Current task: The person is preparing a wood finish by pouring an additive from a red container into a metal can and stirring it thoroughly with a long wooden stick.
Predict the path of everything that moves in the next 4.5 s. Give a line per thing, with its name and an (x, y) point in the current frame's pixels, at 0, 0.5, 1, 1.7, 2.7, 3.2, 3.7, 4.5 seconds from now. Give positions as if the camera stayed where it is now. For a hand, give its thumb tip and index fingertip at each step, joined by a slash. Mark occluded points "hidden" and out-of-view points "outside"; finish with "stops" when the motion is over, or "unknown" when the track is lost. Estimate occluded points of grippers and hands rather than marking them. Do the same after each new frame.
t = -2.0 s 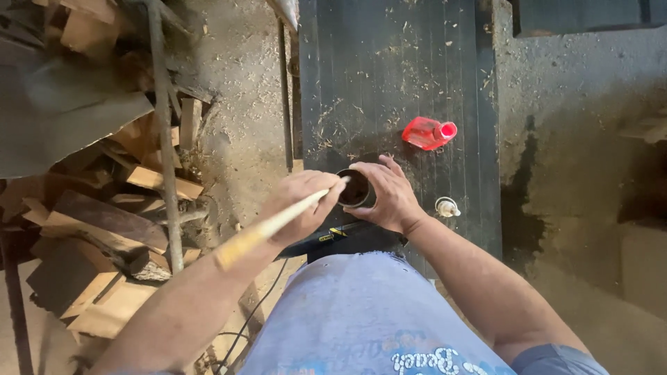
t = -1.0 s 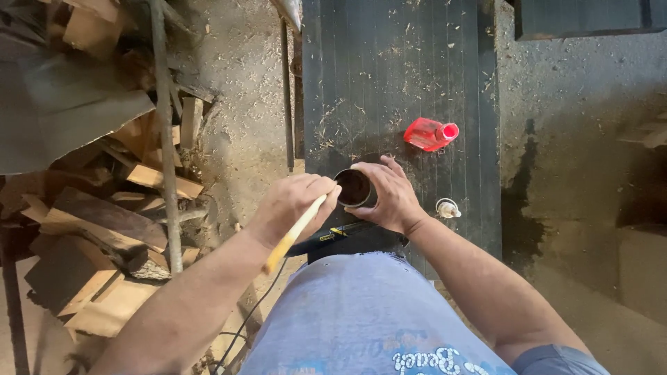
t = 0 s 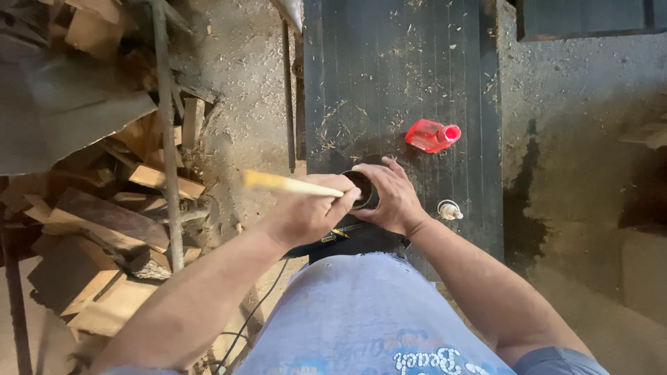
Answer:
long wooden stick: (304, 187) (296, 149) (290, 183) (311, 201) (303, 206) (288, 164) (329, 181) (246, 255)
left hand: (361, 188)/(351, 203) (343, 177)/(332, 191) (350, 182)/(341, 200) (342, 190)/(332, 201) (343, 193)/(331, 208) (339, 185)/(331, 201) (350, 189)/(335, 201) (307, 215)/(314, 218)
right hand: (351, 211)/(355, 168) (350, 210)/(356, 167) (349, 210)/(355, 166) (349, 210)/(355, 167) (352, 213)/(355, 167) (350, 211)/(355, 167) (351, 211)/(354, 170) (414, 189)/(416, 185)

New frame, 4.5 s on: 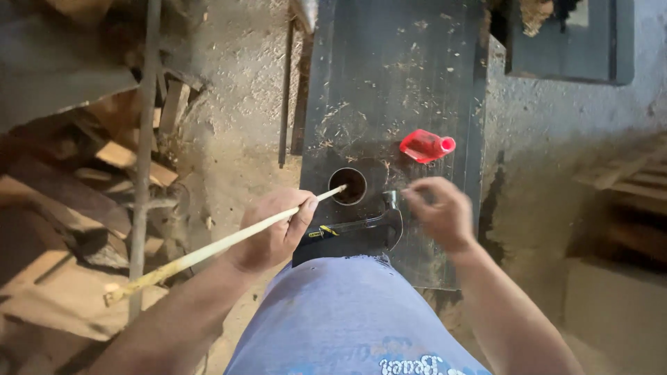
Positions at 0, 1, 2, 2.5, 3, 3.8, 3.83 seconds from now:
long wooden stick: (246, 233) (246, 247) (241, 263) (261, 273) (260, 272) (275, 271) (275, 270)
red plastic bottle: (425, 146) (424, 147) (400, 167) (363, 186) (357, 185) (350, 190) (350, 190)
left hand: (313, 200)/(317, 204) (314, 193)/(318, 196) (300, 214)/(307, 216) (290, 223)/(289, 229) (283, 224)/(280, 231) (288, 224)/(285, 231) (289, 224)/(285, 231)
right hand: (406, 192)/(408, 188) (412, 178)/(434, 130) (413, 180)/(403, 147) (380, 196)/(364, 167) (370, 194)/(360, 164) (355, 190)/(355, 163) (355, 190)/(355, 163)

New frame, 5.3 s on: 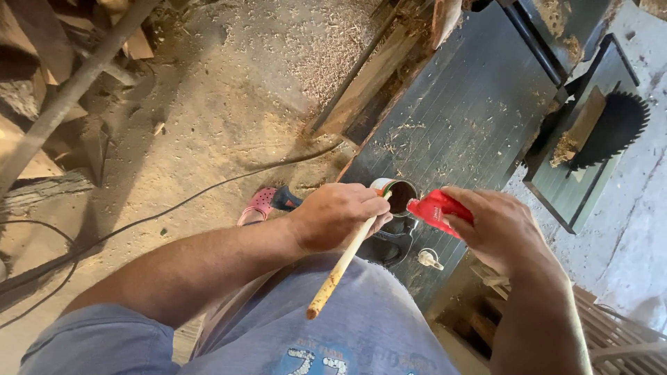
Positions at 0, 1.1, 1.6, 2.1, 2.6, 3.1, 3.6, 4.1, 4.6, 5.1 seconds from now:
long wooden stick: (352, 248) (413, 206) (408, 201) (405, 206) (404, 209) (405, 212) (403, 214) (402, 213) (391, 212) (373, 221)
red plastic bottle: (444, 213) (460, 221) (452, 215) (457, 214) (462, 217) (465, 220) (465, 218) (463, 217) (452, 214) (450, 209)
left hand: (389, 216)/(373, 218) (416, 208)/(407, 201) (405, 201)/(399, 196) (408, 209)/(404, 198) (419, 203)/(399, 199) (417, 203)/(402, 201) (417, 204)/(402, 201) (416, 203)/(400, 202) (410, 205)/(406, 204) (420, 209)/(417, 209)
right hand: (444, 213)/(442, 189) (456, 212)/(449, 196) (448, 210)/(446, 190) (455, 212)/(453, 188) (459, 216)/(455, 189) (459, 218)/(457, 194) (458, 217)/(454, 194) (458, 218)/(456, 192) (450, 223)/(452, 193) (441, 219)/(448, 201)

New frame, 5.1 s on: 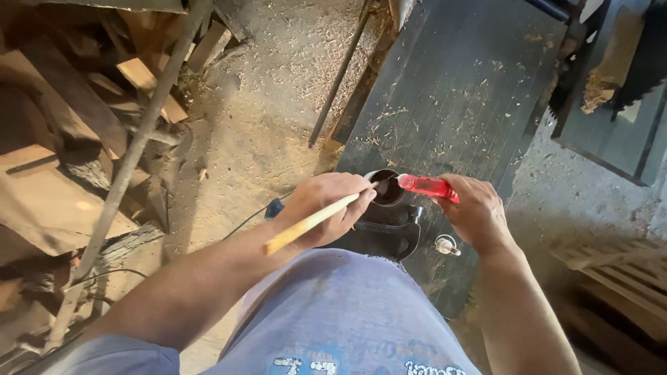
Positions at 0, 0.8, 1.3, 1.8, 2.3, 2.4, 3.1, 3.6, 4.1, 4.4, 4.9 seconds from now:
long wooden stick: (325, 215) (285, 240) (314, 228) (357, 196) (362, 190) (361, 186) (393, 195) (375, 176) (412, 162) (393, 170) (379, 169)
red plastic bottle: (429, 187) (422, 193) (445, 185) stops
left hand: (369, 194)/(372, 194) (361, 202)/(367, 202) (369, 202)/(372, 205) (403, 193)/(398, 197) (404, 188)/(394, 194) (403, 186)/(391, 193) (404, 186)/(395, 189) (411, 180)/(396, 188) (402, 178)/(386, 182) (405, 176)/(386, 178) (418, 183)/(396, 187)
right hand: (436, 200)/(439, 180) (436, 199)/(432, 182) (440, 197)/(456, 182) (450, 211)/(476, 183) (457, 221)/(480, 203) (458, 221)/(471, 216) (374, 198)/(407, 171) (369, 196)/(406, 170) (368, 196)/(406, 169) (366, 193)/(404, 169) (369, 200)/(405, 172)

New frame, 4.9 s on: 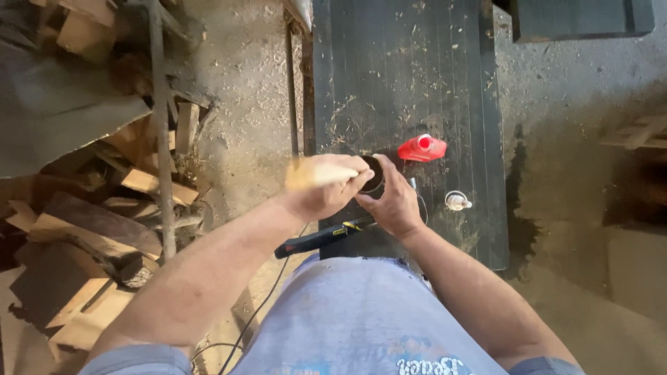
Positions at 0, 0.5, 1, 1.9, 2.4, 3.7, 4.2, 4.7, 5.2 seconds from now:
long wooden stick: (328, 175) (349, 179) (328, 209) (341, 144) (328, 145) (318, 184) (315, 156) (336, 182) (326, 198)
left hand: (370, 168)/(354, 181) (355, 172)/(346, 184) (359, 175)/(351, 183) (368, 170)/(349, 181) (371, 170)/(356, 184) (362, 166)/(355, 176) (362, 170)/(350, 185) (360, 174)/(346, 188) (366, 170)/(359, 183)

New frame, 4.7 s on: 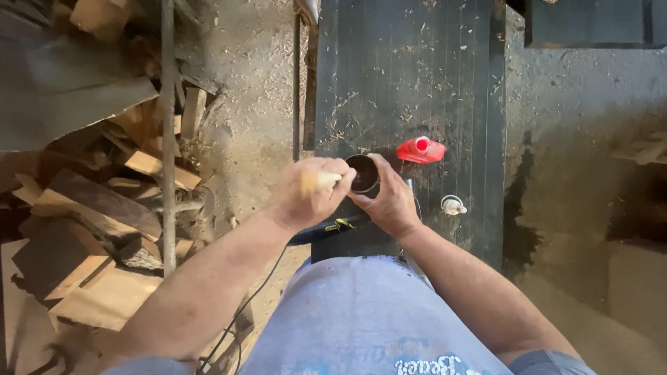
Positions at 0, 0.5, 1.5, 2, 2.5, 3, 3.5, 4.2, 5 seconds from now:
long wooden stick: (327, 180) (316, 196) (323, 132) (298, 162) (292, 174) (206, 262) (261, 284) (204, 214) (268, 187)
small metal can: (361, 175) (362, 175) (363, 175) (361, 176) (361, 184) (352, 197) (341, 207) (329, 207) (332, 193)
left hand: (352, 173)/(337, 187) (358, 171)/(350, 182) (363, 166)/(344, 176) (354, 173)/(340, 188) (343, 177)/(330, 194) (321, 216)/(325, 226) (311, 224)/(305, 239) (293, 210)/(287, 231) (309, 196)/(299, 208)
right hand: (348, 193)/(369, 152) (350, 194)/(369, 154) (347, 194)/(368, 154) (348, 194)/(368, 153) (349, 206)/(367, 158) (336, 224)/(360, 173) (328, 234)/(340, 180) (320, 234)/(328, 180) (321, 216)/(334, 168)

